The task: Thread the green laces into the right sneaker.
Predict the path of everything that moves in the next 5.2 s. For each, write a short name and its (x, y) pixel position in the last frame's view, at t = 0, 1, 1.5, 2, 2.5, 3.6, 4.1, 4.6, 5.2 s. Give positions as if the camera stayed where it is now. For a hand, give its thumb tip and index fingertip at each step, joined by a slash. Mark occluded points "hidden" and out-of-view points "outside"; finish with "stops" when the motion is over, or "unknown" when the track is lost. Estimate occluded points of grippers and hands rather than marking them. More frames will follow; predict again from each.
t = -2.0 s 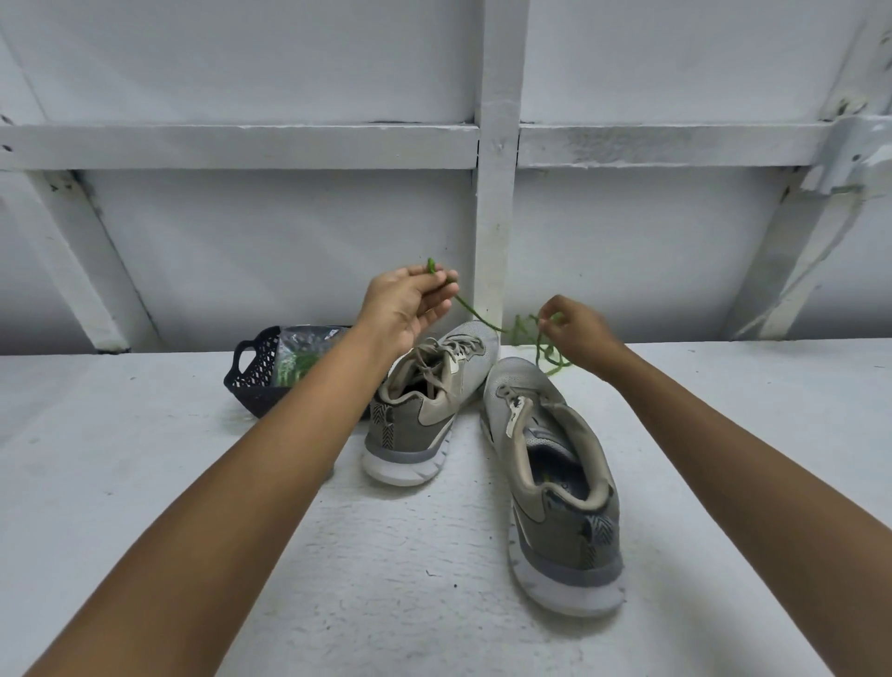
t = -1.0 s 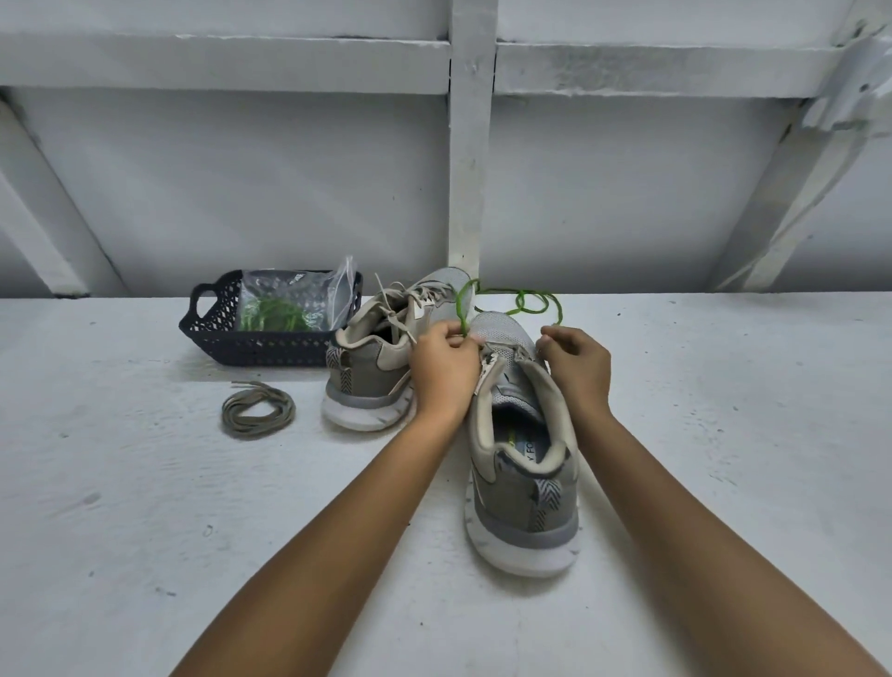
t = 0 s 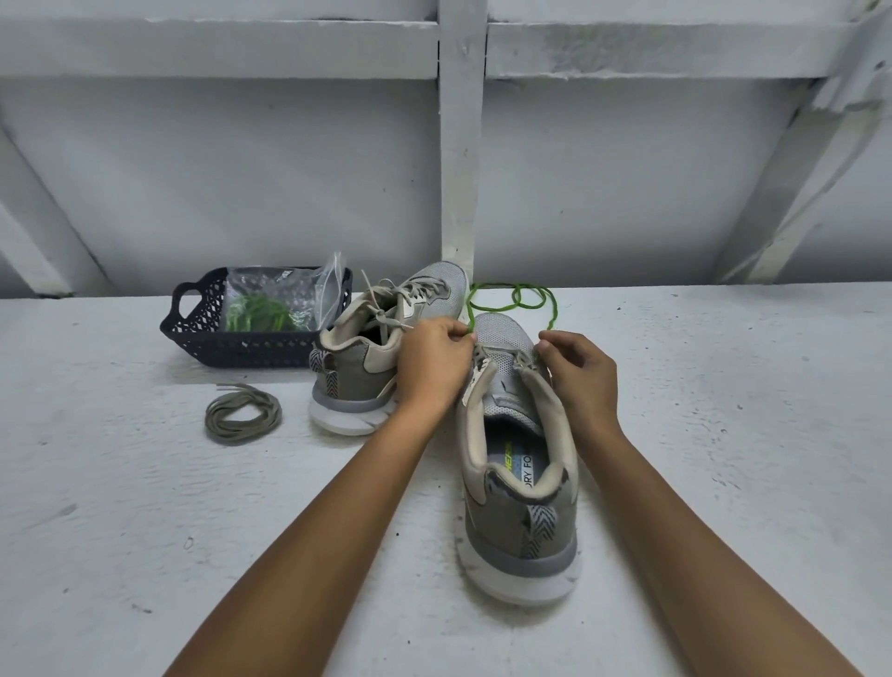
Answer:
green shoelace: (513, 295) (512, 295) (510, 297) (507, 297) (497, 294) (503, 298) (500, 293) (497, 310) (503, 308)
left hand: (470, 331)/(466, 328) (494, 348)/(467, 365) (487, 348)/(473, 370) (474, 337)/(460, 358) (466, 340)/(449, 361) (466, 341)/(449, 368) (497, 348)/(485, 368) (501, 372)/(465, 341) (488, 260)/(486, 239)
right hand: (543, 342)/(540, 333) (540, 346)/(532, 341) (528, 351)/(521, 346) (495, 356)/(508, 339) (527, 356)/(505, 352) (479, 359)/(486, 360) (495, 335)/(499, 328) (503, 237)/(502, 247) (484, 239)/(480, 248)

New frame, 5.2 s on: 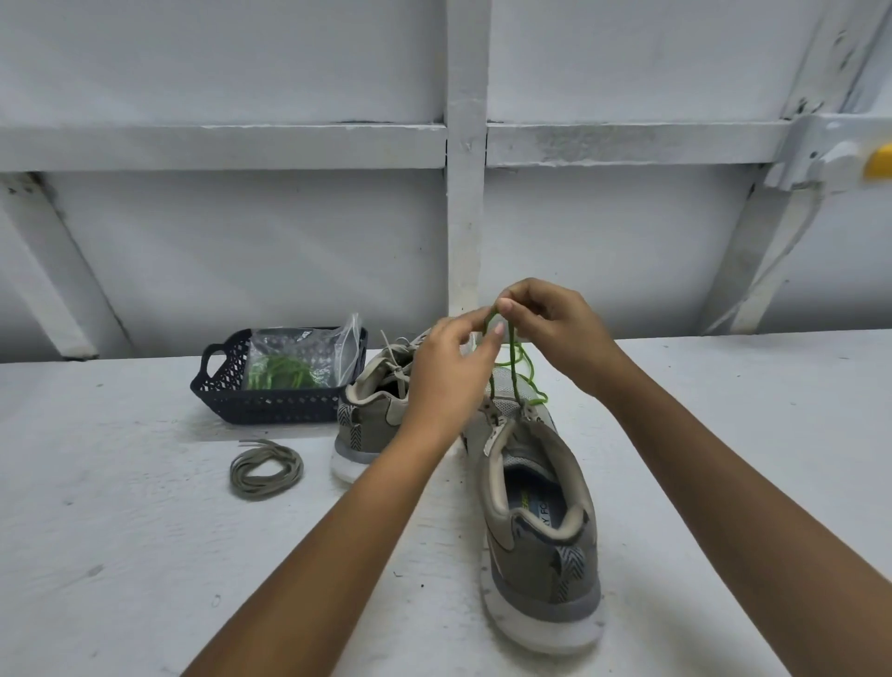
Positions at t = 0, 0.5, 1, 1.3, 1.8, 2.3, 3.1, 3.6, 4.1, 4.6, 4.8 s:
green shoelace: (514, 363) (511, 370) (509, 353) (504, 358) (493, 341) (469, 358) (464, 375) (482, 329) (484, 417) (496, 439) (500, 427)
left hand: (500, 321)/(496, 302) (506, 326)/(513, 317) (527, 393)/(496, 340) (545, 412)/(484, 376) (544, 410)/(481, 384) (491, 358)/(509, 391) (516, 403)/(483, 387) (531, 414)/(477, 388) (470, 355)/(487, 374) (522, 405)/(497, 370) (531, 406)/(492, 386)
right hand: (496, 303)/(493, 310) (513, 306)/(495, 307) (505, 343)/(493, 363) (502, 327)/(491, 344) (503, 250)/(489, 263) (473, 297)/(459, 315) (505, 360)/(489, 371) (481, 250)/(461, 251) (480, 351)/(446, 309) (501, 373)/(501, 390) (491, 330)/(487, 348)

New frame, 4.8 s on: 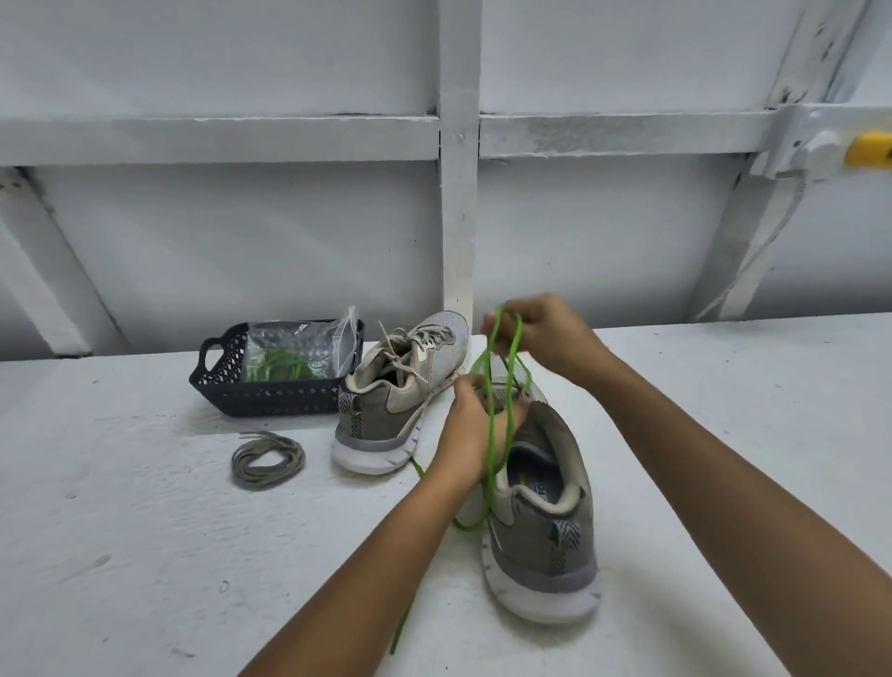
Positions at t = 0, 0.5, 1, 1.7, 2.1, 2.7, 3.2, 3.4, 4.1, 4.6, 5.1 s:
green shoelace: (498, 412) (493, 414) (448, 494) (443, 493) (468, 488) (466, 475) (430, 516) (426, 515) (423, 507) (440, 501) (439, 513)
left hand: (528, 391)/(489, 374) (518, 360)/(496, 349) (478, 378)/(503, 395) (475, 363)/(497, 374) (527, 403)/(489, 362) (517, 400)/(506, 418) (516, 384)/(520, 414) (511, 392)/(517, 403) (508, 400)/(512, 407) (501, 387)/(504, 378) (501, 389)/(507, 376)
right hand: (487, 318)/(484, 335) (451, 305)/(438, 314) (538, 368)/(542, 387) (488, 398)/(473, 381) (499, 376)/(492, 369) (501, 339)/(479, 330) (506, 387)/(489, 370) (526, 335)/(518, 350) (496, 339)/(492, 345) (512, 375)/(497, 370) (489, 391)/(476, 386)

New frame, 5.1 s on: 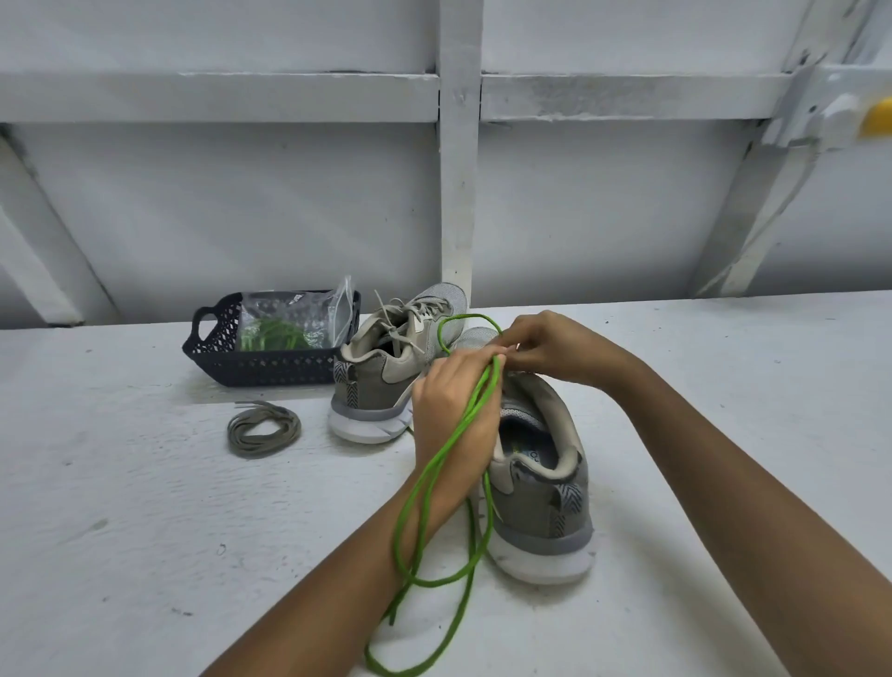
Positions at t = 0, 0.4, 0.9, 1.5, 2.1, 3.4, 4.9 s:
green shoelace: (435, 482) (438, 476) (471, 487) (446, 469) (418, 473) (455, 436) (443, 461)
left hand: (499, 359)/(505, 346) (521, 382)/(488, 378) (519, 376)/(491, 380) (467, 325)/(489, 363) (437, 271)/(453, 285) (439, 205)/(458, 213) (494, 347)/(505, 352)
right hand: (486, 362)/(473, 356) (512, 347)/(496, 347) (509, 368)/(496, 373) (491, 354)/(467, 338) (456, 368)/(441, 363) (484, 311)/(469, 323) (523, 361)/(532, 359)

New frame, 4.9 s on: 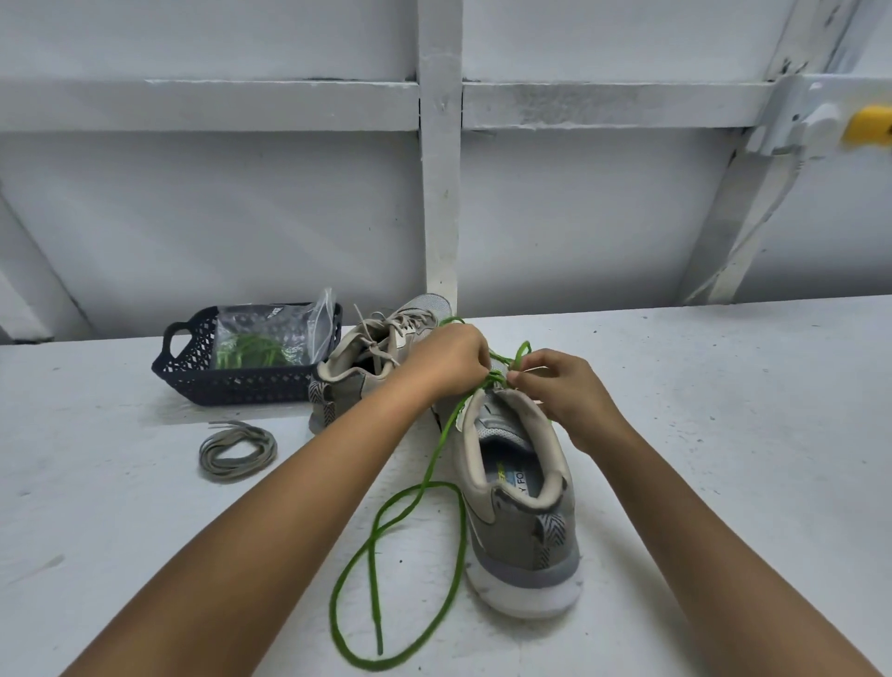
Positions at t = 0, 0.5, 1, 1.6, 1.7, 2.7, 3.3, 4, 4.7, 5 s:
green shoelace: (426, 482) (425, 484) (432, 483) (428, 482) (428, 481) (428, 482) (420, 495) (412, 503) stops
left hand: (478, 362)/(491, 366) (486, 367)/(491, 375) (493, 386)/(498, 392) (394, 309)/(405, 313) (365, 290)/(371, 296) (458, 342)/(461, 352) (482, 371)/(471, 378) (460, 383)/(469, 386) (487, 377)/(483, 383) (494, 376)/(495, 385)
right hand: (508, 376)/(517, 374) (511, 371)/(514, 368) (503, 377)/(502, 376) (505, 357)/(504, 374) (507, 354)/(504, 374) (510, 397)/(504, 386) (510, 392)/(504, 383) stops

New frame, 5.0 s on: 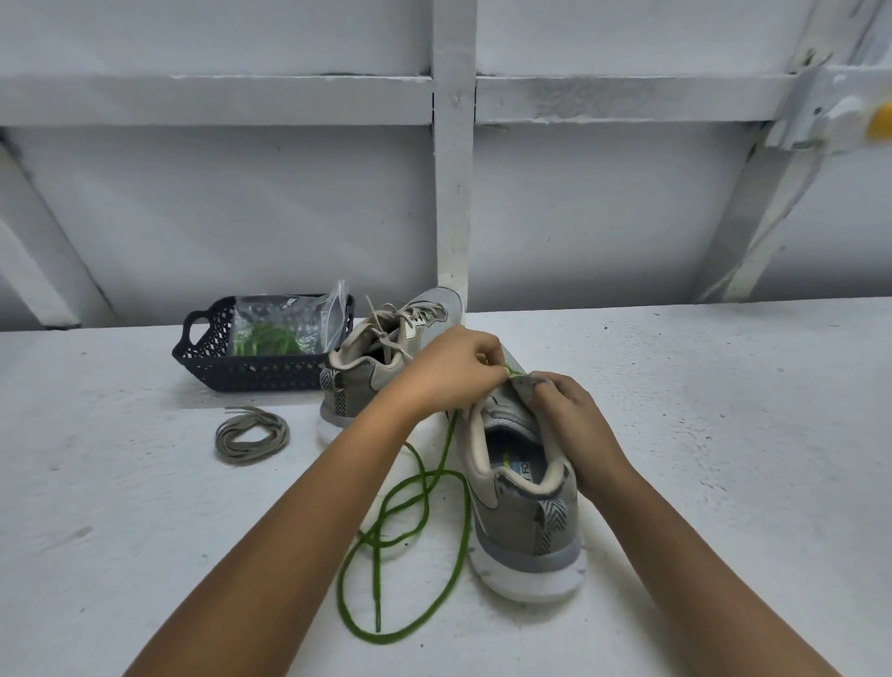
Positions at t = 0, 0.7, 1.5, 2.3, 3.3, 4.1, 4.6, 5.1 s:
green shoelace: (421, 489) (420, 492) (419, 479) (435, 445) (436, 424) (448, 464) (462, 460) (459, 464)
left hand: (501, 367)/(502, 376) (502, 412)/(501, 422) (447, 347)/(451, 351) (427, 248)/(448, 227) (459, 336)/(468, 345) (458, 357)/(455, 353) (459, 359)/(457, 362) (479, 343)/(469, 401)
right hand: (524, 383)/(517, 379) (527, 385)/(516, 378) (524, 383)/(522, 367) (458, 321)/(444, 338) (458, 288)/(457, 304) (485, 364)/(491, 373) (482, 370)/(472, 371) (476, 378)/(473, 385)

